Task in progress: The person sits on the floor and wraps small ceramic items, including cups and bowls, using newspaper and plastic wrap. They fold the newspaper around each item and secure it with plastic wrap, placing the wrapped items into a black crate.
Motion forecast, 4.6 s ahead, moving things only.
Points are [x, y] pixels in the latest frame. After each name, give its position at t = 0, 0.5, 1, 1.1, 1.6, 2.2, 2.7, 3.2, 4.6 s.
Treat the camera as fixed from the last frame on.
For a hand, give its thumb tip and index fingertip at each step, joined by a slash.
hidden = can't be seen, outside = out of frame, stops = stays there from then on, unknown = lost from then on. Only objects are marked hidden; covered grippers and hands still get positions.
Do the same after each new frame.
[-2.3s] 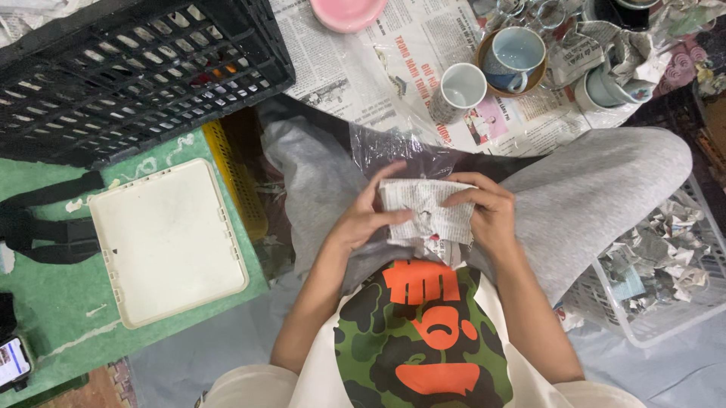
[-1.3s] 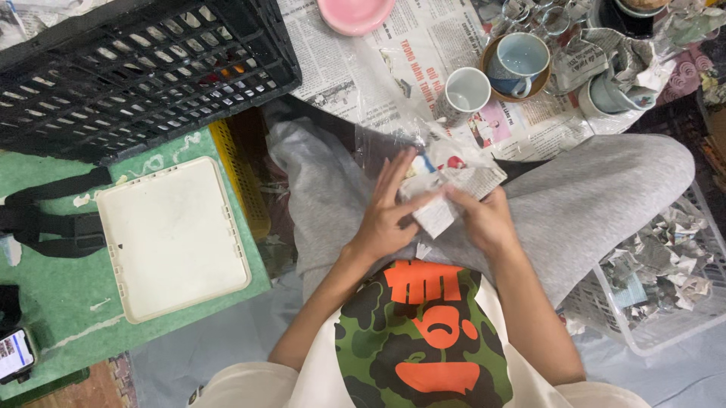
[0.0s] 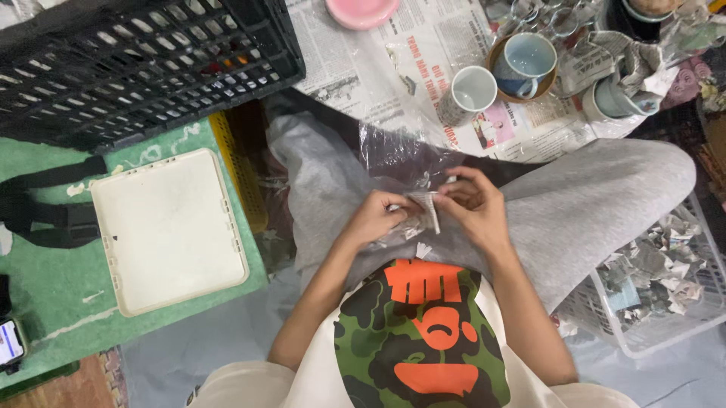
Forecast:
small folded newspaper piece: [415, 215] [411, 201] [414, 195] [419, 199] [420, 191] [494, 88] [476, 82] [478, 81] hidden
left hand: [408, 215]/[420, 209] [405, 196]/[412, 183] [406, 195]/[408, 187] [411, 198]/[413, 190] [418, 191]/[419, 181] [422, 167]/[421, 150] [421, 175]/[421, 159] [418, 175]/[419, 162] [420, 151]/[426, 143]
right hand: [438, 199]/[447, 173] [419, 208]/[425, 188] [430, 210]/[428, 192] [436, 204]/[434, 192] [446, 188]/[435, 178] [518, 100]/[523, 85] [472, 91]/[478, 74] [468, 122]/[472, 95] outside

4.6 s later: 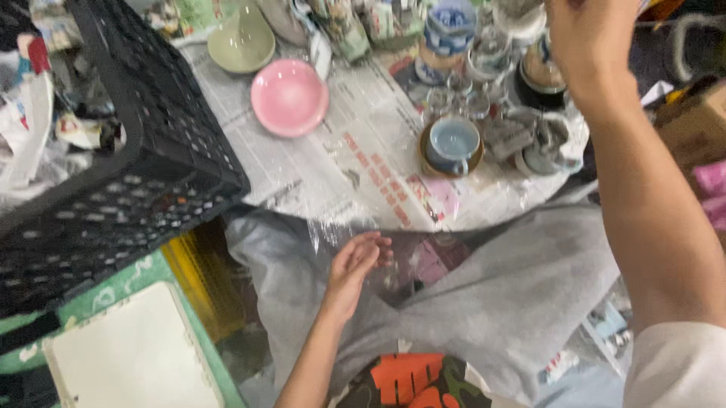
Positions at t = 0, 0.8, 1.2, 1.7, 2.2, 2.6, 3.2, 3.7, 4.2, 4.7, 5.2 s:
small folded newspaper piece: hidden outside [493, 4] [493, 4] [493, 4] [493, 4] hidden hidden hidden hidden hidden
white ceramic cup: hidden outside [493, 6] [493, 6] [493, 6] [493, 6] hidden hidden hidden hidden hidden
crumpled newspaper sheet with blue print: hidden outside outside outside outside [402, 95] [425, 288] [404, 286] [418, 278] [406, 307] [386, 317]
left hand: [374, 251]/[379, 238] [348, 216]/[355, 208] [347, 211]/[356, 206] [358, 226]/[367, 220] [360, 229]/[367, 223] [365, 250]/[362, 228] [433, 306]/[427, 291] [408, 298]/[401, 276] [421, 315]/[407, 286] [392, 337]/[374, 281] [367, 281]/[370, 271]
right hand: outside/[558, 1] [474, 10]/outside [488, 10]/[482, 2] [362, 2]/outside outside [408, 138]/[408, 123] [431, 338]/[429, 298] [437, 304]/[427, 283] [430, 302]/[425, 289] [428, 311]/[416, 287] [408, 334]/[401, 301]

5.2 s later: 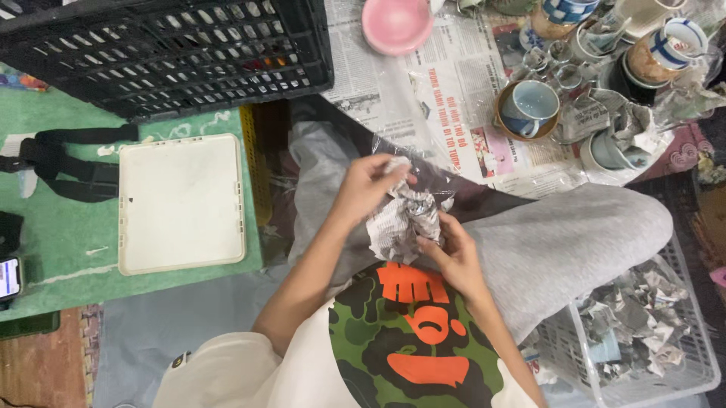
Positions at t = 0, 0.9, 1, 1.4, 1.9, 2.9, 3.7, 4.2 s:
crumpled newspaper sheet with blue print: [405, 220] [405, 235] [403, 235] [399, 230] [413, 221] [383, 227] [372, 238] [343, 229]
left hand: [407, 169]/[411, 166] [400, 205]/[422, 196] [398, 201]/[414, 195] [382, 184]/[397, 171] [404, 219]/[394, 196] [357, 212]/[360, 193] [311, 221]/[310, 159] [355, 210]/[353, 192]
right hand: [419, 242]/[424, 212] [421, 250]/[427, 222] [422, 247]/[426, 226] [434, 234]/[423, 222] [457, 218]/[442, 205] [427, 227]/[426, 214] [430, 226]/[434, 193] [426, 186]/[421, 159]

